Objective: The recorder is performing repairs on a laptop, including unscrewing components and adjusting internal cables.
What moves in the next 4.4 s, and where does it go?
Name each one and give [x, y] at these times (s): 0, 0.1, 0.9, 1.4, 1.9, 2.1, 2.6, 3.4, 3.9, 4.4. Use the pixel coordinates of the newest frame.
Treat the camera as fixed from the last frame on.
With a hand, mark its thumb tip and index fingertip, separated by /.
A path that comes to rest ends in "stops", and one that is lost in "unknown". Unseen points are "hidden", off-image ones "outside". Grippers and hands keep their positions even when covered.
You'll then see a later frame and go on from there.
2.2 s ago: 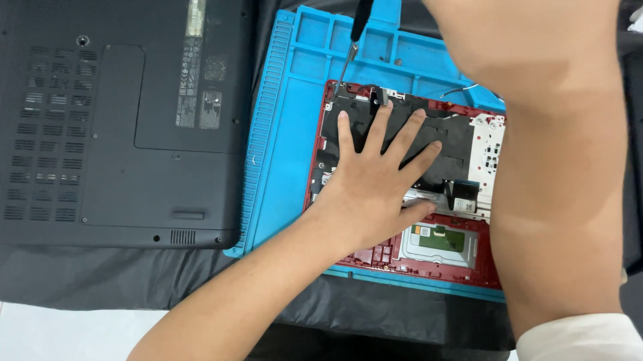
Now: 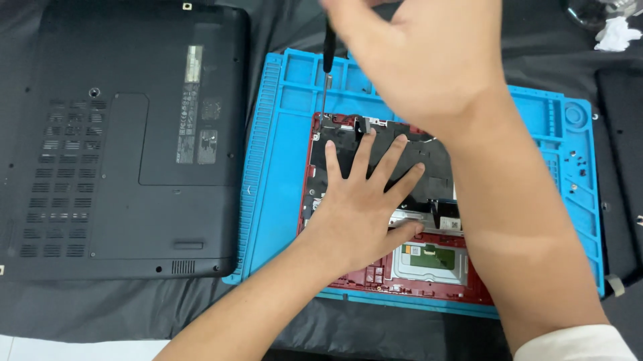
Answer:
black precision screwdriver with blue cap: hidden [324, 57] [328, 54] [353, 49] [378, 53] [375, 53] [404, 32] [547, 87] [536, 90] [507, 94]
left hand: [418, 231]/[417, 168] [417, 231]/[417, 168] [417, 236]/[420, 172] [418, 236]/[422, 169] [416, 236]/[423, 169] [417, 235]/[421, 169] [413, 230]/[413, 176] [396, 177]/[390, 176] [396, 179]/[390, 177] [372, 161]/[370, 157]

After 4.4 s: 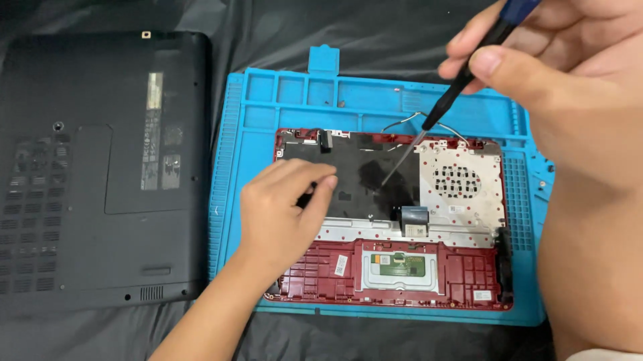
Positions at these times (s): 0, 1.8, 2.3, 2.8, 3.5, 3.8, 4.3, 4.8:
black precision screwdriver with blue cap: [450, 96] hidden hidden [516, 45] [361, 109] [370, 110] [456, 65] [412, 79]
left hand: [331, 177]/[329, 173] [449, 234]/[441, 224] [530, 194]/[524, 186] [414, 166]/[415, 157] [319, 160]/[305, 148] [321, 157]/[305, 148] [315, 152]/[300, 146] [318, 161]/[299, 144]

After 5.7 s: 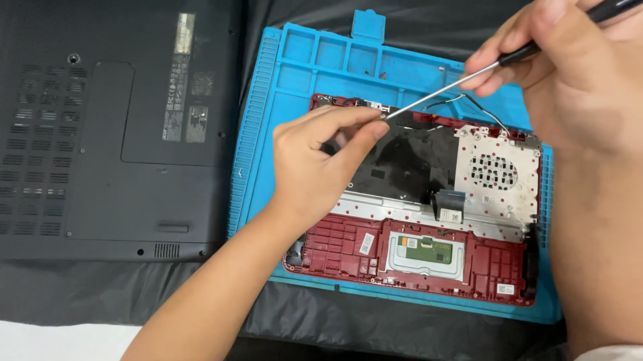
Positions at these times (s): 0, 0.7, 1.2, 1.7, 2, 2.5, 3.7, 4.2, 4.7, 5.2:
black precision screwdriver with blue cap: [512, 57] [529, 62] [539, 65] [549, 65] [544, 71] [534, 75] [540, 71] [528, 76] [514, 82] [527, 75]
left hand: [381, 127]/[375, 112] [374, 121]/[367, 116] [386, 130]/[378, 123] [384, 129]/[377, 123] [384, 131]/[376, 125] [382, 132]/[375, 125] stops

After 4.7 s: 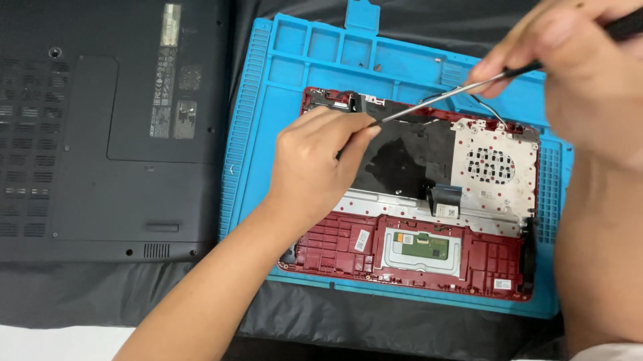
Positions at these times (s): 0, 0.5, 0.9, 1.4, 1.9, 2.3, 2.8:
black precision screwdriver with blue cap: [510, 73] [524, 66] [507, 75] [514, 74] [513, 72] [518, 70] [532, 62]
right hand: [558, 32]/[542, 64] [576, 25]/[553, 59] [557, 31]/[534, 52] [573, 30]/[546, 55] [557, 24]/[533, 58] [561, 26]/[542, 59] [582, 19]/[556, 55]

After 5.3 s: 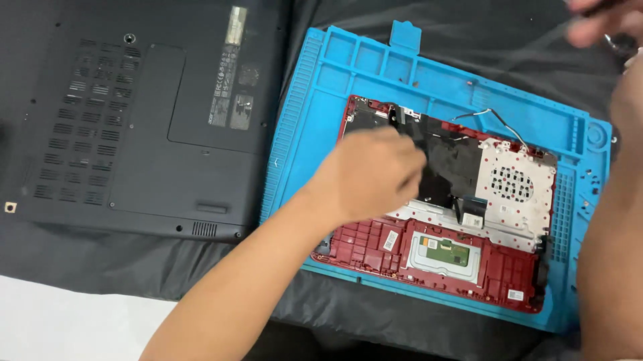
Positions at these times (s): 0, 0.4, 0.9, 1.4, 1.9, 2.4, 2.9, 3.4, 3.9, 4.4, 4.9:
black precision screwdriver with blue cap: hidden [439, 36] [433, 51] [424, 49] [425, 37] [436, 38] [435, 41] [429, 35] [426, 33] [435, 20] [430, 34]
left hand: [411, 170]/[400, 168] [417, 196]/[409, 191] [416, 193]/[410, 190] [416, 191]/[410, 187] [419, 190]/[412, 186] [419, 188]/[412, 186] [420, 186]/[412, 184] [419, 185]/[413, 180] [421, 185]/[416, 178] [420, 183]/[415, 175] [429, 184]/[423, 180]

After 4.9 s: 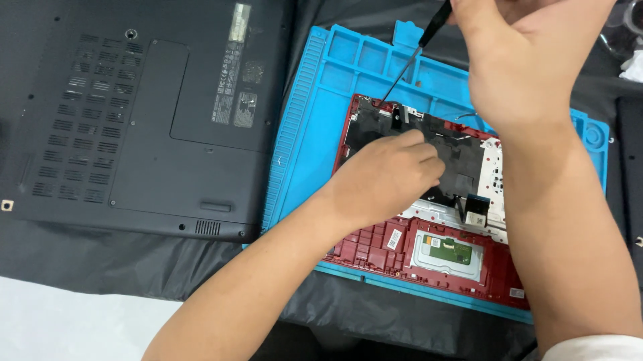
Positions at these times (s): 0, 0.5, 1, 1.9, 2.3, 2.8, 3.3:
black precision screwdriver with blue cap: [430, 32] [426, 32] [423, 34] [431, 34] [428, 37] [440, 33] [444, 29]
left hand: [430, 184]/[424, 180] [423, 186]/[423, 186] [422, 186]/[424, 185] [422, 181]/[433, 177] [425, 183]/[429, 180] [430, 186]/[425, 182] [322, 89]/[324, 118]
right hand: [474, 5]/[472, 6] outside/[465, 7] outside/[465, 7] [471, 1]/outside outside/[454, 5] [485, 5]/[495, 2] outside/[487, 2]

